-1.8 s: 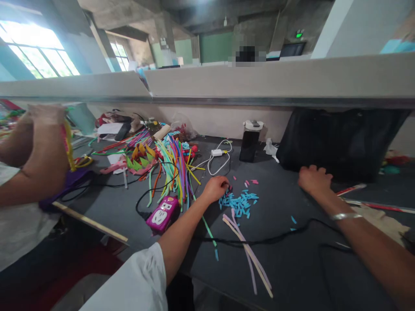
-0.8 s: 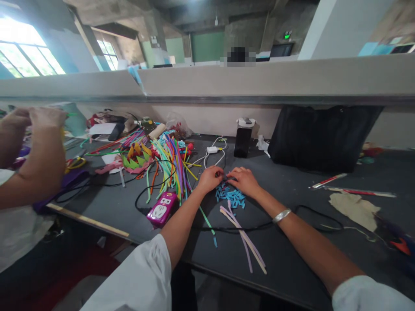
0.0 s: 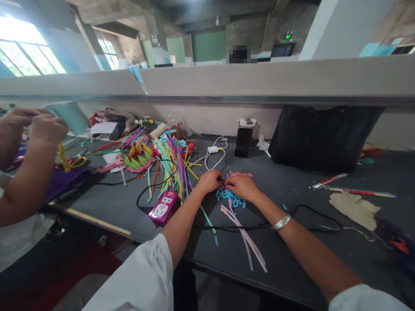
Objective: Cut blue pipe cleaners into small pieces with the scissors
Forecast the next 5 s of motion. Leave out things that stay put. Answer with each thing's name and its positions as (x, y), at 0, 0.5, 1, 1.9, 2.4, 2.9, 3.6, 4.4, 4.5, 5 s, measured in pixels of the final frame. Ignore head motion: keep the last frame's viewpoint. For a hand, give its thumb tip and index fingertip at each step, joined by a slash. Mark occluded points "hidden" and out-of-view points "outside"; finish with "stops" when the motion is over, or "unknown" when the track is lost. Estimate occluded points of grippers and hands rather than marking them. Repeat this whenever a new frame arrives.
pile of short blue pipe cleaner pieces: (231, 197) (231, 197) (231, 197) (231, 197) (231, 197) (231, 197) (230, 195) (223, 187) stops
small pink pipe cleaner pieces: (240, 174) (240, 174) (228, 174) (240, 174) (240, 171) (233, 171) (243, 173) stops
left hand: (222, 182)/(221, 181) (220, 176)/(220, 177) (226, 170)/(224, 175) (220, 172)/(223, 170) (222, 182)/(231, 179) (213, 173)/(218, 162) (215, 184)/(221, 181) (216, 197)/(215, 178) (218, 200)/(216, 178) (214, 199)/(213, 179)
right hand: (227, 185)/(226, 187) (227, 186)/(226, 187) (229, 174)/(230, 175) (248, 170)/(247, 171) (247, 177)/(239, 176) (243, 178)/(232, 172) (241, 190)/(236, 191) (235, 186)/(234, 186) (241, 183)/(237, 184) (241, 193)/(235, 189)

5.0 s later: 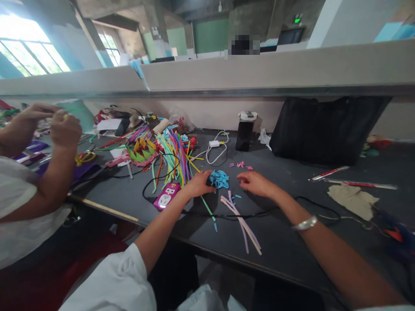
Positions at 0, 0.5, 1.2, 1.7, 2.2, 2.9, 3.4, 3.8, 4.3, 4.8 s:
cream pipe cleaner: (243, 224) (243, 224) (243, 224) (243, 224) (241, 222) (240, 221) (240, 221) (237, 220) (235, 219) (246, 213)
lilac pipe cleaner: (243, 221) (243, 221) (243, 221) (243, 221) (243, 221) (241, 220) (241, 220) (239, 218) (237, 217) (248, 212)
lilac pipe cleaner: (241, 222) (241, 222) (241, 222) (241, 222) (242, 221) (240, 221) (240, 221) (237, 217) (239, 219) (249, 214)
short blue pipe cleaner piece: (282, 197) (282, 197) (282, 197) (283, 196) (258, 194) hidden hidden hidden hidden hidden
left hand: (214, 190)/(214, 172) (217, 200)/(224, 185) (216, 202)/(221, 201) (215, 203)/(221, 200) (218, 211)/(225, 211) (222, 201)/(227, 200) (210, 183)/(215, 176) (208, 203)/(217, 200) (214, 205)/(219, 205) (209, 191)/(212, 191)
right hand: (240, 185)/(234, 181) (225, 189)/(223, 181) (224, 196)/(223, 188) (281, 202)/(284, 198) (261, 194)/(262, 196) (233, 196)/(228, 198) (227, 194)/(221, 194) (223, 205)/(221, 205) (231, 216)/(227, 214) (240, 209)/(237, 208)

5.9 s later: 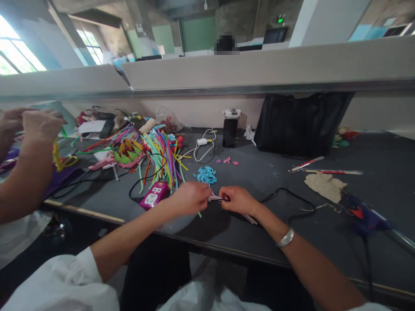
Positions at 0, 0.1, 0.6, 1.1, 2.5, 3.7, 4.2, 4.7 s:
cream pipe cleaner: (231, 204) (232, 204) (231, 204) (230, 201) (227, 188) (216, 185) stops
lilac pipe cleaner: (232, 203) (232, 203) (232, 203) (232, 200) (228, 187) (217, 185) stops
lilac pipe cleaner: (231, 203) (232, 203) (231, 203) (231, 201) (226, 189) (217, 187) stops
blue hot glue gun: (365, 215) (365, 215) (365, 215) (365, 215) (365, 215) (365, 215) (402, 193) (266, 155)
left hand: (204, 200)/(205, 199) (201, 184)/(204, 184) (218, 181)/(220, 169) (213, 166)/(214, 165) (230, 173)/(235, 172) (228, 172)/(226, 174) stops
right hand: (225, 203)/(223, 201) (225, 203)/(223, 201) (225, 203)/(223, 201) (224, 201)/(223, 199) (230, 174)/(230, 177) (359, 218)/(373, 240) (379, 206)/(388, 203) (265, 168)/(263, 168)

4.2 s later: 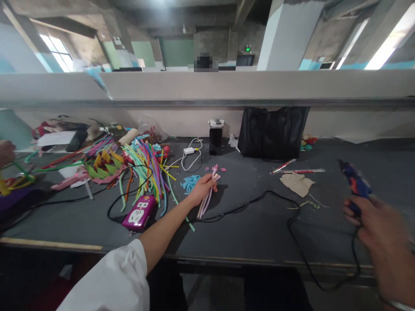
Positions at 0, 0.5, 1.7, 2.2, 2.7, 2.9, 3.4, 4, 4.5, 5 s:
cream pipe cleaner: (207, 194) (206, 195) (206, 195) (206, 194) (206, 193) (205, 194) (210, 194) (212, 196) (218, 182) (215, 182)
blue hot glue gun: (355, 183) (251, 160) (249, 164) (250, 166) (248, 172) (246, 175) (246, 181) stops
left hand: (218, 179)/(216, 182) (217, 179)/(216, 183) (218, 180)/(216, 184) (216, 181)/(217, 177) (216, 178)/(218, 181) (217, 177)/(217, 184) (219, 181)/(220, 185) (221, 182)/(224, 188) (221, 180)/(222, 185) (219, 178)/(219, 183)
right hand: (342, 196)/(348, 193) (252, 172)/(250, 172) (247, 180)/(245, 178) (246, 175)/(246, 182) (243, 178)/(246, 181) (244, 179)/(248, 187) (247, 181)/(255, 191) (221, 175)/(222, 182) (231, 170)/(226, 176) (238, 165)/(237, 171)

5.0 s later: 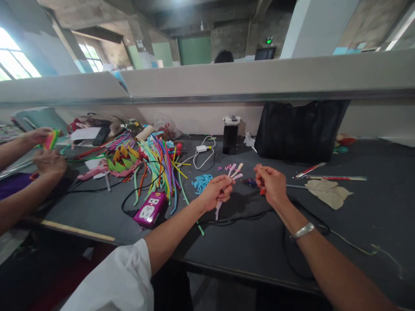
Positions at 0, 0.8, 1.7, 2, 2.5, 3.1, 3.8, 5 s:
cream pipe cleaner: (228, 183) (229, 194) (226, 194) (223, 185) (221, 190) (224, 193) (294, 180) (229, 205)
lilac pipe cleaner: (223, 194) (225, 200) (223, 199) (227, 192) (223, 192) (222, 197) (222, 200) (230, 204)
lilac pipe cleaner: (223, 192) (224, 200) (222, 199) (226, 193) (223, 193) (220, 198) (219, 203) (228, 206)
left hand: (234, 179)/(234, 185) (236, 184)/(241, 193) (235, 184)/(236, 184) (225, 174)/(226, 167) (221, 170)/(224, 170) (233, 180)/(234, 187) (234, 178)/(235, 185) (245, 190)/(243, 199)
right hand: (257, 165)/(254, 173) (237, 179)/(236, 182) (246, 172)/(238, 175) (227, 191)/(227, 192) (220, 199)/(221, 208) (239, 177)/(236, 169) (294, 156)/(300, 165) (238, 177)/(239, 184)

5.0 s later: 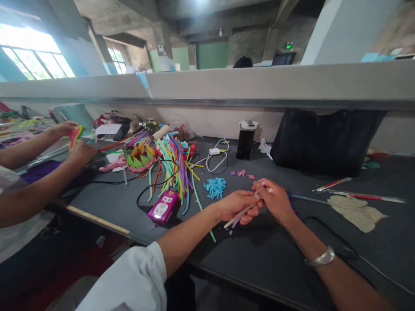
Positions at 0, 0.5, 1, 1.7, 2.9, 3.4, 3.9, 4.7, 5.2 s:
cream pipe cleaner: (244, 212) (309, 177) (247, 216) (254, 232) stops
lilac pipe cleaner: (246, 211) (302, 177) (244, 213) (241, 225) (239, 224) (236, 207) (233, 205) (226, 186) (227, 190)
lilac pipe cleaner: (246, 213) (303, 177) (244, 212) (241, 223) stops
left hand: (263, 197)/(260, 207) (255, 199)/(249, 206) (211, 155)/(213, 161) (219, 183)/(222, 183) (242, 194)/(242, 194) (252, 193)/(249, 195) (255, 190)/(252, 194) (235, 171)/(234, 174) (237, 175)/(239, 178)
right hand: (255, 183)/(255, 191) (317, 165)/(315, 173) (253, 187)/(253, 196) (246, 194)/(248, 185) (260, 194)/(254, 194) (260, 187)/(253, 185) (256, 186)/(255, 189) (255, 185)/(254, 182) (251, 189)/(248, 186)

